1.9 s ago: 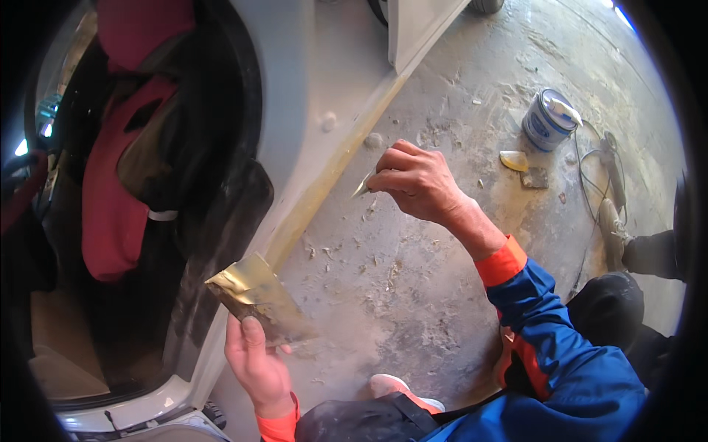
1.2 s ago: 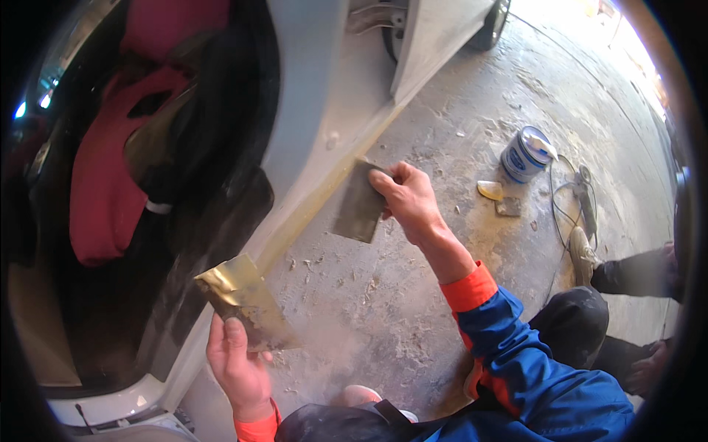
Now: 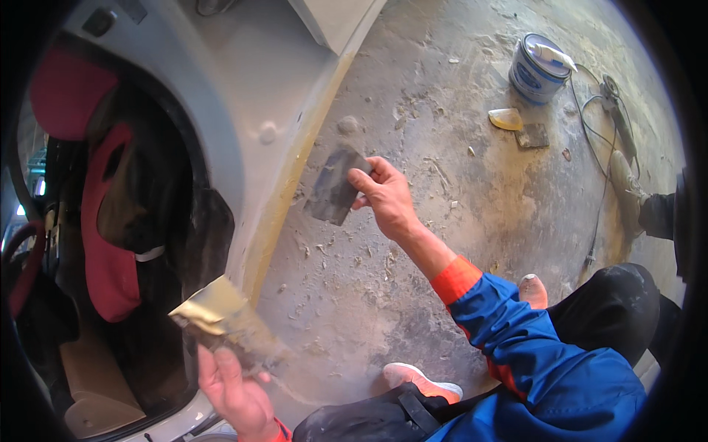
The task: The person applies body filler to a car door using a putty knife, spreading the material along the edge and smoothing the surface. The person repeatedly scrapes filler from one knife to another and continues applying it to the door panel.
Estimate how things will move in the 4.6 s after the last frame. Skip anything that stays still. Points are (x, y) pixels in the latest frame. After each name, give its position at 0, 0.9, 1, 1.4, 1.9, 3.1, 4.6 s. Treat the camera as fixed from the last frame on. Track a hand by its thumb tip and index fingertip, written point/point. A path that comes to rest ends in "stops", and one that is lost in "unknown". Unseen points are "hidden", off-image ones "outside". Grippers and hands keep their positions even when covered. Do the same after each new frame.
metal putty knife with yellow filler: (228, 326) (247, 328) (248, 327) (251, 322) (253, 321) (240, 292) (241, 295)
dark metal putty knife: (336, 186) (322, 166) (322, 165) (315, 162) (323, 150) (331, 142) (318, 228)
left hand: (220, 348)/(213, 318) (238, 347)/(230, 314) (239, 346)/(230, 313) (239, 341)/(232, 310) (242, 337)/(236, 307) (227, 313)/(224, 279) (240, 318)/(241, 301)
right hand: (349, 170)/(349, 170) (337, 150)/(335, 154) (335, 148)/(333, 153) (328, 143)/(328, 148) (339, 132)/(339, 138) (345, 124)/(344, 131) (324, 216)/(328, 222)

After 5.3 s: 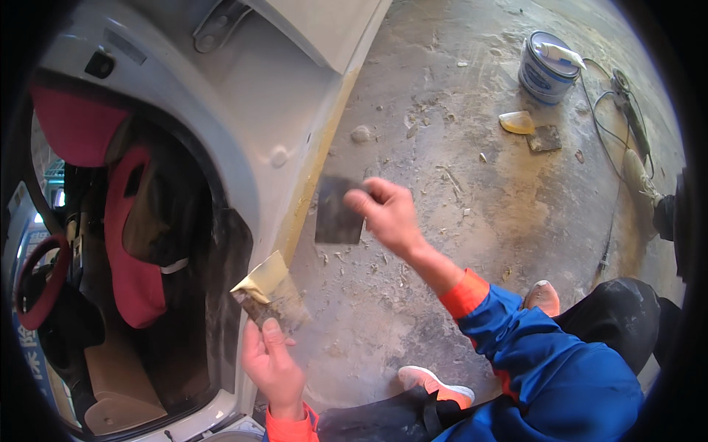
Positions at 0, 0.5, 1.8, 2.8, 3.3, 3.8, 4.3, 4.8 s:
metal putty knife with yellow filler: (271, 294) (277, 282) (288, 275) (286, 277) (285, 277) (291, 273) (293, 269) (296, 263)
dark metal putty knife: (341, 210) (343, 154) (352, 141) (349, 151) (327, 168) (355, 148) (345, 123) (369, 137)
left hand: (272, 322)/(271, 303) (273, 307)/(277, 292) (284, 299)/(287, 287) (285, 303)/(286, 287) (284, 303)/(282, 285) (289, 300)/(286, 279) (292, 295)/(292, 280) (296, 289)/(298, 274)
right hand: (348, 197)/(353, 202) (356, 133)/(356, 145) (364, 121)/(364, 132) (361, 133)/(361, 143) (340, 150)/(340, 161) (368, 132)/(367, 141) (357, 106)/(359, 118) (380, 119)/(379, 126)

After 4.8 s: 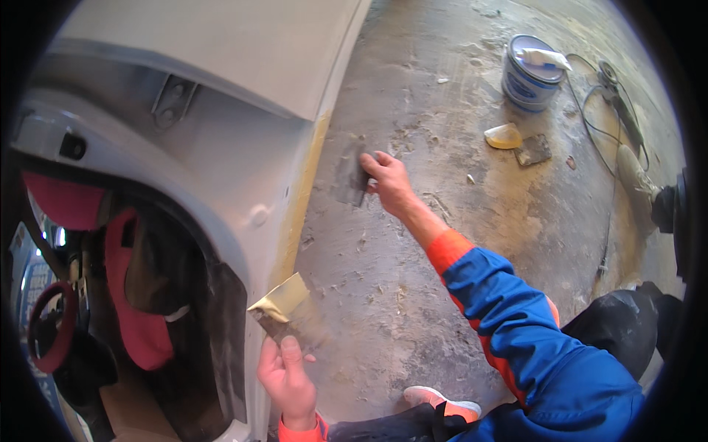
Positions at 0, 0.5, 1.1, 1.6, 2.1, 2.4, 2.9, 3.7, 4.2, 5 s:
dark metal putty knife: (352, 173) (318, 288) (350, 223) (354, 167) (332, 147) (329, 144) (338, 147) (344, 140) (332, 140) (344, 143)
left hand: (289, 339)/(291, 323) (297, 330)/(300, 320) (280, 332)/(277, 314) (279, 334)/(279, 315) (279, 332)/(283, 316) (280, 332)/(286, 318) (282, 332)/(289, 319) (285, 332)/(281, 311) (285, 331)/(281, 309) (284, 330)/(289, 316)
right hand: (360, 155)/(361, 161) (317, 275)/(325, 275) (363, 239)/(354, 239) (368, 150)/(364, 158) (345, 127)/(348, 143) (342, 125)/(345, 139) (348, 129)/(351, 140) (352, 122)/(349, 131) (343, 119)/(347, 134) (355, 127)/(356, 137)

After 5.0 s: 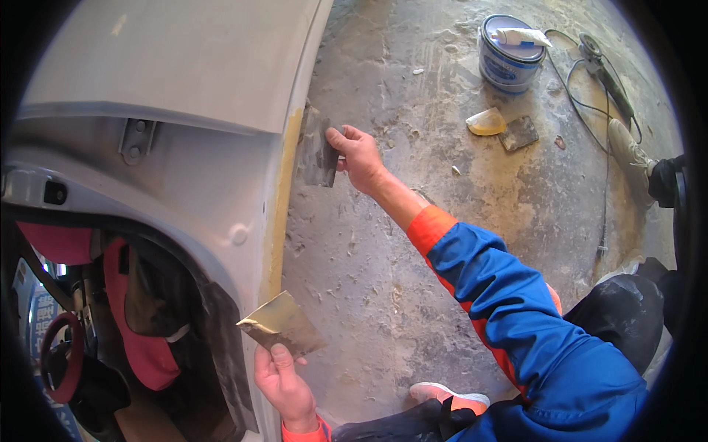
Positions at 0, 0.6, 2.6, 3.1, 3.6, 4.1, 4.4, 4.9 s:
metal putty knife with yellow filler: (282, 327) (284, 325) (321, 335) (304, 335) stops
dark metal putty knife: (320, 149) (308, 144) (334, 207) (341, 318) (325, 144) (321, 162) (320, 183) (316, 208)
left hand: (274, 345)/(279, 329) (276, 343)/(282, 329) (302, 338)/(313, 328) (295, 339)/(309, 334) (285, 334)/(307, 336) (284, 330)/(307, 336) (284, 331)/(306, 334) (282, 337)/(303, 338)
right hand: (329, 132)/(331, 141) (316, 125)/(320, 135) (335, 177)/(321, 190) (305, 279)/(304, 294) (330, 105)/(337, 132) (320, 125)/(327, 146) (316, 146)/(330, 165) (310, 172)/(330, 190)

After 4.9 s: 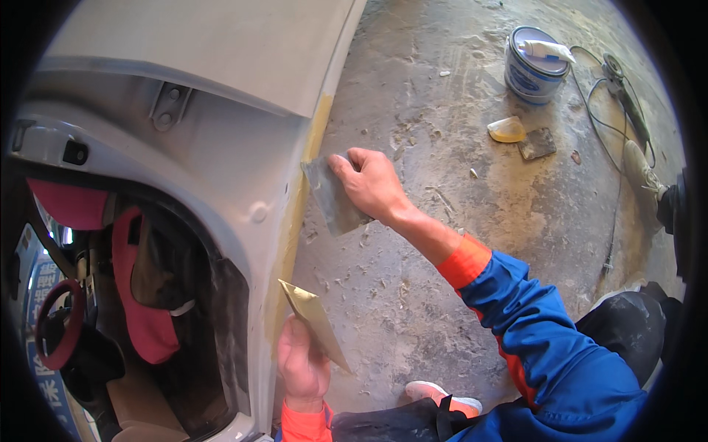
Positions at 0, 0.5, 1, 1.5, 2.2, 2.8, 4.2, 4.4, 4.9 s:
metal putty knife with yellow filler: (314, 322) (311, 329) (303, 339) (293, 352) (282, 376) (264, 372) (283, 340) stops
dark metal putty knife: (336, 194) (329, 221) (322, 250) (315, 278) (295, 355) (331, 294) (320, 211) (322, 202) (339, 166)
left hand: (291, 318)/(311, 321) (286, 327)/(308, 331) (278, 337)/(301, 340) (268, 352)/(291, 353) (270, 378)/(284, 374) (262, 370)/(275, 366) (281, 341)/(294, 344) stops
right hand: (334, 158)/(352, 178) (326, 183)/(345, 200) (317, 212)/(340, 227) (306, 244)/(328, 256) (274, 326)/(278, 344) (328, 269)/(328, 277) (321, 194)/(321, 192) (324, 184)/(324, 182) (346, 141)/(343, 143)

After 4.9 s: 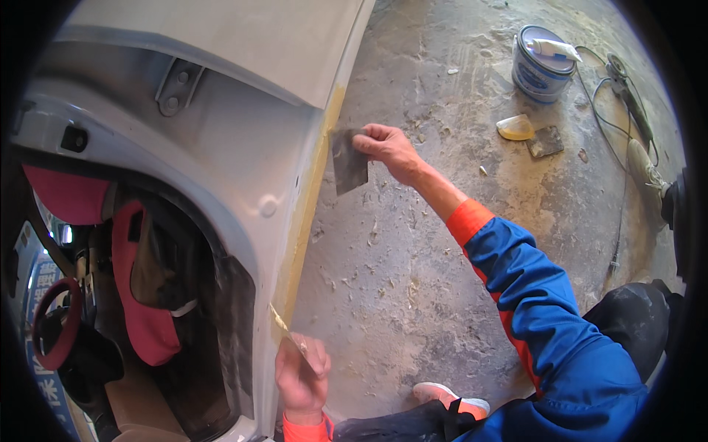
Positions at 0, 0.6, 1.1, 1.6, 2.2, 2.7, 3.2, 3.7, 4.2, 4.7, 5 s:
metal putty knife with yellow filler: (293, 341) (302, 337) (298, 336) (298, 338) (285, 368) (274, 381) (254, 373) (244, 380) (295, 377) (285, 361) (296, 346)
dark metal putty knife: (350, 161) (335, 198) (342, 160) (372, 111) (336, 331) (337, 286) (342, 283) (320, 330) (315, 352) (354, 291) (352, 288)
left hand: (290, 343)/(304, 346) (297, 338)/(310, 343) (296, 337)/(309, 341) (294, 339)/(308, 342) (276, 365)/(292, 362) (259, 388)/(273, 382) (249, 389)/(253, 379) (242, 395)/(247, 384) (282, 378)/(293, 365) (278, 374)/(282, 363) (296, 368)/(293, 355)
right hand: (357, 136)/(353, 137) (335, 178)/(337, 179) (345, 137)/(344, 140) (382, 88)/(374, 94) (322, 307)/(320, 309) (340, 265)/(345, 264) (342, 266)/(350, 266) (321, 314)/(326, 310) (329, 348)/(321, 337) (356, 280)/(359, 282) (364, 280)/(362, 275)

